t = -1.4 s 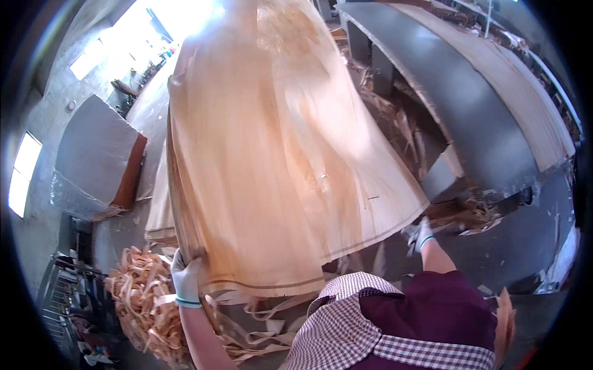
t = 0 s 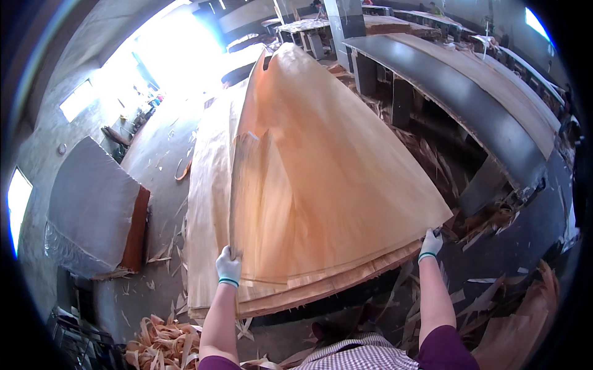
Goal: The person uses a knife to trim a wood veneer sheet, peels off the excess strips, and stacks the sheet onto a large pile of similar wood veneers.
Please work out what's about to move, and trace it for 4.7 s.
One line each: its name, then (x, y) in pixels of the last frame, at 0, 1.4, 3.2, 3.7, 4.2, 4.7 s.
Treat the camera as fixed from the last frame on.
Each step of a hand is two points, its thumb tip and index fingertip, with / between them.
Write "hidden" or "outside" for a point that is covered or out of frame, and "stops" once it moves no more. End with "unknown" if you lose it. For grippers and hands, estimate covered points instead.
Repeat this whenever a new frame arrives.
large pale veneer sheet: (320, 166) (307, 179) (297, 183) (298, 175) (299, 181) (298, 184)
long bamboo pole: (232, 190) (229, 216) (224, 222) (220, 207) (218, 219) (214, 223)
small dark knife: (435, 232) (416, 247) hidden hidden (405, 246) hidden
left hand: (238, 254)/(234, 248) (256, 277)/(252, 272) (246, 294)/(243, 288) (246, 261)/(243, 256) (241, 276)/(241, 276) (233, 287)/(230, 284)
right hand: (430, 228)/(430, 228) (421, 240)/(423, 241) (432, 247)/(433, 248) (419, 223)/(420, 225) (411, 225)/(409, 233) (411, 244)/(413, 245)

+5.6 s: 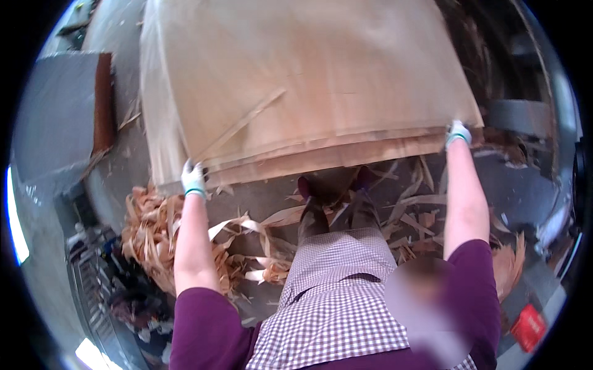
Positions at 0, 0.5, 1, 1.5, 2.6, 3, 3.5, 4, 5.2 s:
large pale veneer sheet: (301, 51) (301, 45) (270, 37) (241, 30) (208, 81) stops
long bamboo pole: (173, 97) (178, 102) (178, 102) (178, 102) (182, 99) (164, 85) (185, 124) (285, 229) (332, 238)
small dark knife: hidden (453, 146) (354, 205) (289, 87) (173, 209) (268, 217) (281, 180) hidden hidden
narrow veneer scrap strip: outside outside outside outside outside outside outside outside (110, 52)
left hand: (200, 161)/(189, 157) (221, 161)/(212, 150) (236, 131)/(221, 123) (233, 173)/(223, 161) (184, 176)/(179, 170) (221, 171)/(217, 172) (328, 232)/(326, 219) (347, 229)/(352, 229) (348, 279)/(353, 275)
right hand: (457, 117)/(453, 120) (461, 132)/(457, 133) (346, 204)/(342, 203) (282, 98)/(291, 90) (175, 211)/(168, 201) (260, 221)/(263, 215) (274, 195)/(289, 175) (401, 311)/(407, 306) (399, 314)/(401, 311)

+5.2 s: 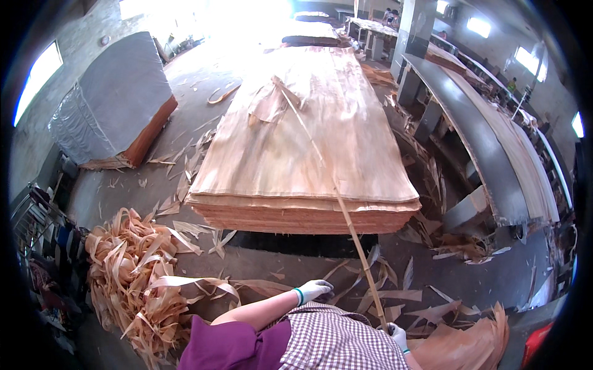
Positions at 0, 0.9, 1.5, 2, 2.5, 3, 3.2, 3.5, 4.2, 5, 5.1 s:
long bamboo pole: (335, 190) (363, 192) (247, 225) (329, 216) (347, 219) (335, 218) (324, 226) (267, 246) (341, 187) (269, 228) (281, 210)
left hand: (330, 288)/(333, 288) (329, 295)/(331, 294) (309, 297)/(310, 296) (319, 241)/(337, 245) (371, 286)/(373, 289) (360, 278)/(362, 281) (346, 268)/(349, 270) (280, 255)/(284, 257) (337, 254)/(336, 251) (275, 299)/(275, 304) (283, 291)/(280, 294)
right hand: (380, 333)/(382, 331) (376, 324)/(376, 323) (338, 316)/(341, 310) (384, 367)/(387, 364) outside outside outside (395, 360)/(399, 360) (376, 286)/(379, 286) (361, 316)/(362, 314) (362, 308)/(364, 306)

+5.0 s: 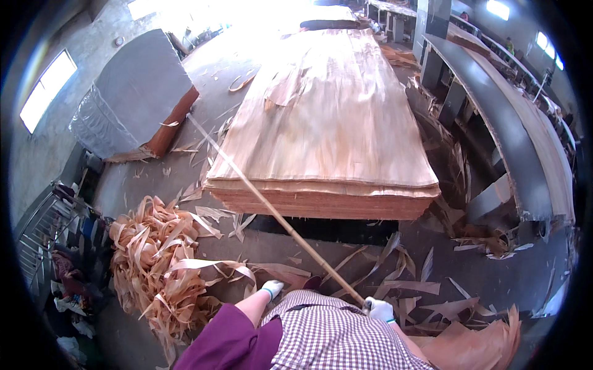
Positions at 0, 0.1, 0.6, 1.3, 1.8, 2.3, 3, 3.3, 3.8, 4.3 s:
long bamboo pole: (273, 211) (285, 193) (359, 147) (357, 132) (362, 138) (361, 142) (361, 139) (360, 138) (362, 139) (339, 119)
left hand: (284, 283)/(284, 288) (291, 276)/(289, 278) (282, 169)/(283, 168) (267, 111)/(256, 105) (274, 113)/(274, 106) (272, 114)/(273, 113) (263, 110)/(266, 107) (264, 112)/(267, 110) (268, 115)/(271, 108) (280, 136)/(286, 133)
right hand: (365, 307)/(367, 305) (367, 298)/(370, 296) (371, 233)/(371, 234) (342, 212)/(342, 210) (344, 215)/(345, 213) (343, 217)/(343, 215) (342, 214)/(343, 213) (342, 211)/(342, 210) (343, 213)/(344, 212) (331, 194)/(332, 194)

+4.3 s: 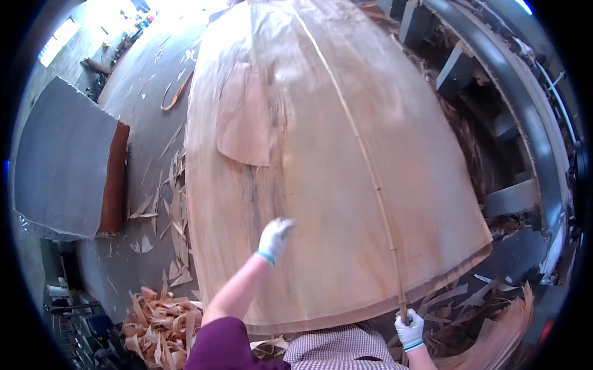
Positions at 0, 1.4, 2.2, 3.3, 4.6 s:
long bamboo pole: (369, 166) (334, 344) (437, 323) (520, 298) (570, 191)
small dark knife: hidden hidden hidden (482, 368) (560, 252)
left hand: (285, 232)/(294, 226) (354, 344)/(349, 336) (441, 351)/(437, 343) (526, 286)/(519, 291) unknown
right hand: (398, 318)/(399, 318) outside outside (481, 366)/(482, 368) (560, 248)/(558, 252)

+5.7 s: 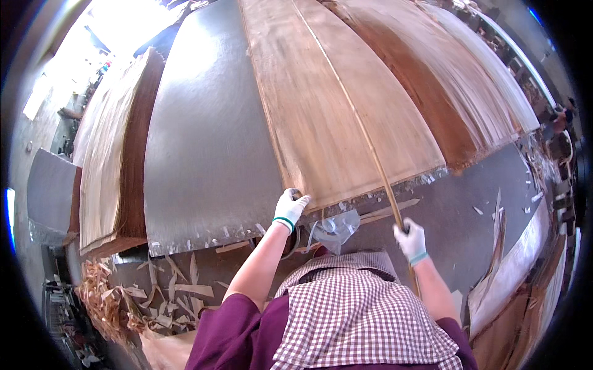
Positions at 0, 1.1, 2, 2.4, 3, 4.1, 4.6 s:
long bamboo pole: (366, 137) (411, 188) (395, 70) (387, 79) (321, 73) (227, 103) (218, 117)
small dark knife: hidden (411, 209) (443, 177) (435, 184) (448, 161) (406, 198) (403, 178)
large veneer sheet with torn end: (334, 102) (353, 71) (389, 82) (382, 90) (368, 86) (322, 87) (307, 88)
left hand: (307, 198)/(295, 189) (429, 133)/(422, 129) (397, 104)/(389, 105) (408, 99)/(404, 90) (340, 92)/(340, 83) (238, 172)/(235, 158) (230, 165)/(211, 154)
right hand: (396, 228)/(403, 234) (406, 205)/(402, 209) (437, 169)/(432, 177) (448, 161)/(439, 165) (441, 154)/(442, 152) (406, 172)/(403, 175) (392, 177)/(395, 184)

